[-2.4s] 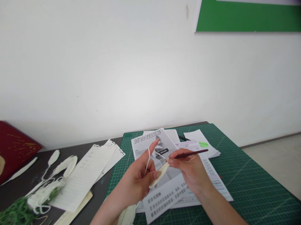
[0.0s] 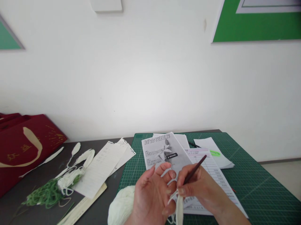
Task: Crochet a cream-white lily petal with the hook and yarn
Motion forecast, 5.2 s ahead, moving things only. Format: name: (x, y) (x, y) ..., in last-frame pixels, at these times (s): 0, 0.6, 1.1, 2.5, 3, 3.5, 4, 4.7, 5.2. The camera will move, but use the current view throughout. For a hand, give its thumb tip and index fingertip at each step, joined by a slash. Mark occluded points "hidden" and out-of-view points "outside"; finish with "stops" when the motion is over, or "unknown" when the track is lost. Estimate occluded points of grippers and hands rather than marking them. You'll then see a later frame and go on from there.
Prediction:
dark red crochet hook: (192, 173) (190, 174) (196, 164) (188, 165) (187, 166) (184, 163) (184, 167) (181, 168) (181, 167)
cream-white crocheted petal with working yarn: (180, 211) (178, 214) (173, 190) (164, 188) (164, 190) (165, 179) (169, 180) (170, 184) (170, 189)
left hand: (155, 166)/(167, 167) (166, 176)/(161, 190) (176, 170)/(169, 147) (175, 173)/(159, 149) (175, 175)/(160, 149) (173, 172)/(159, 148) (174, 175)/(163, 149) (172, 177)/(161, 154) (175, 176)/(163, 153)
right hand: (177, 195)/(179, 186) (175, 198)/(178, 188) (175, 176)/(180, 172) (168, 174)/(172, 173) (169, 176)/(173, 174) (174, 163)/(176, 166) (173, 170)/(177, 173) (169, 175)/(173, 177) (170, 174)/(174, 175)

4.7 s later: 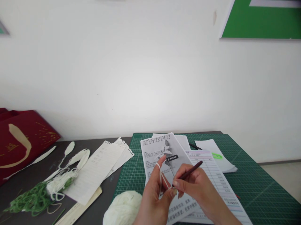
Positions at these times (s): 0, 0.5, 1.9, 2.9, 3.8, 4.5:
dark red crochet hook: (186, 175) (186, 174) (194, 177) (185, 170) (185, 171) (189, 173)
cream-white crocheted petal with working yarn: (173, 193) (173, 199) (172, 190) (162, 198) (162, 199) (166, 187)
left hand: (175, 185)/(162, 157) (179, 184)/(164, 156) (176, 184)/(154, 152) (174, 181)/(153, 148) (175, 185)/(155, 150) (174, 183)/(153, 150)
right hand: (172, 184)/(176, 184) (174, 182)/(177, 183) (179, 179)/(180, 182) (178, 166)/(177, 172) (180, 169)/(179, 173) (179, 175)/(180, 177)

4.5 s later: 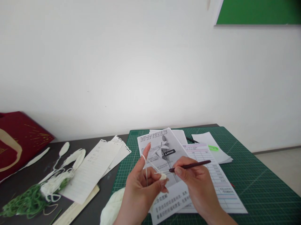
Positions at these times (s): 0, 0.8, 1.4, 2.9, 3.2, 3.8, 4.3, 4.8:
dark red crochet hook: (184, 167) (189, 180) (183, 196) (186, 170) (188, 171) (190, 172) (194, 177) (208, 199)
cream-white crocheted petal with working yarn: (161, 182) (162, 178) (158, 191) (158, 217) (158, 222) (161, 223) (162, 219) (165, 199)
left hand: (169, 178)/(148, 146) (168, 173)/(143, 146) (164, 173)/(139, 148) (177, 202)/(161, 155) (177, 207)/(163, 158) (175, 204)/(162, 157) (174, 203)/(161, 156) (172, 195)/(157, 154)
right hand: (174, 169)/(175, 171) (174, 179)/(168, 174) (172, 193)/(165, 186) (183, 168)/(181, 173) (186, 167)/(185, 174) (188, 170)/(186, 177) (189, 180)/(186, 183) (185, 199)/(181, 200)

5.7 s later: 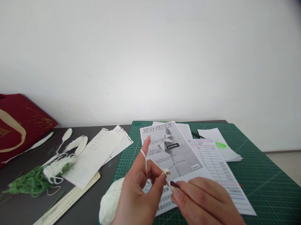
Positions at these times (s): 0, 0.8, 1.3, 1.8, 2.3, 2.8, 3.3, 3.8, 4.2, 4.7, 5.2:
dark red crochet hook: (176, 186) (179, 195) (205, 203) (205, 168) (190, 163) (191, 166) (193, 168) (200, 194) (190, 168) (198, 200) (200, 175)
cream-white crocheted petal with working yarn: (166, 173) (164, 171) (165, 172) (168, 188) (167, 174) (166, 177) (166, 174) (163, 176) (163, 170) (151, 187) (150, 188)
left hand: (166, 171)/(147, 140) (165, 168)/(137, 138) (170, 169)/(147, 138) (177, 187)/(161, 145) (169, 173)/(158, 140) (167, 175)/(158, 142) (171, 169)/(155, 139) (171, 169)/(151, 138) (170, 167)/(150, 139) (171, 176)/(159, 141) (169, 179)/(162, 142)
right hand: (180, 197)/(171, 196) (179, 202)/(168, 200) (189, 191)/(181, 189) (196, 166)/(193, 174) (184, 160)/(179, 163) (186, 160)/(178, 163) (183, 169)/(179, 165) (184, 185)/(176, 179) (180, 168)/(175, 163) (183, 188)/(174, 184) (190, 176)/(185, 172)

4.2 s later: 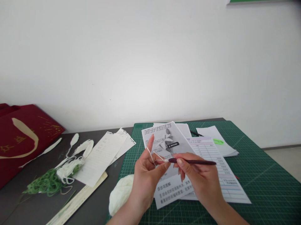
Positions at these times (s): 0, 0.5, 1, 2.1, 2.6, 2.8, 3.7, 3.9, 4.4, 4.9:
dark red crochet hook: (187, 161) (192, 185) (193, 166) (203, 168) (205, 170) (204, 169) (204, 172) (209, 176) (209, 175) (204, 169)
cream-white crocheted petal with working yarn: (164, 165) (154, 179) (153, 179) (154, 191) (156, 192) (156, 194) (154, 196) stops
left hand: (170, 161)/(152, 138) (170, 168)/(159, 140) (168, 170)/(162, 140) (167, 191)/(171, 151) (170, 194)/(171, 153) (169, 196)/(174, 154) (167, 206)/(177, 162) (166, 205)/(179, 162) (167, 207)/(179, 163) (170, 206)/(179, 167)
right hand: (178, 162)/(173, 157) (181, 178)/(172, 173) (186, 167)/(182, 164) (201, 173)/(195, 175) (202, 175)/(195, 176) (202, 174)/(195, 177) (203, 176)/(197, 179) (204, 181)/(198, 183) (205, 181)/(199, 184) (203, 172)/(198, 173)

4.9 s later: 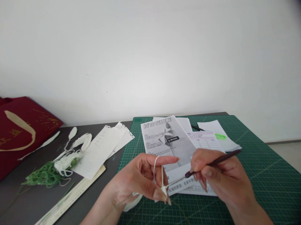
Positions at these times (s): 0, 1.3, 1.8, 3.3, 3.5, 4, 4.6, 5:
dark red crochet hook: (205, 166) (181, 155) (181, 152) (184, 159) (187, 159) (192, 159) (193, 161) (188, 160)
cream-white crocheted petal with working yarn: (150, 194) (156, 181) (158, 179) (156, 197) (159, 197) (162, 201) (163, 205) (162, 207)
left hand: (165, 205)/(177, 163) (170, 167)/(168, 142) (170, 173)/(171, 163) (171, 193)/(175, 156) (171, 196)/(176, 157) (172, 201)/(179, 163) (174, 205)/(183, 167) (172, 206)/(180, 164)
right hand: (204, 169)/(197, 170) (179, 152)/(175, 153) (179, 147)/(175, 150) (186, 151)/(182, 160) (189, 152)/(183, 161) (194, 155)/(188, 164) (195, 155)/(188, 164) (189, 151)/(185, 162)

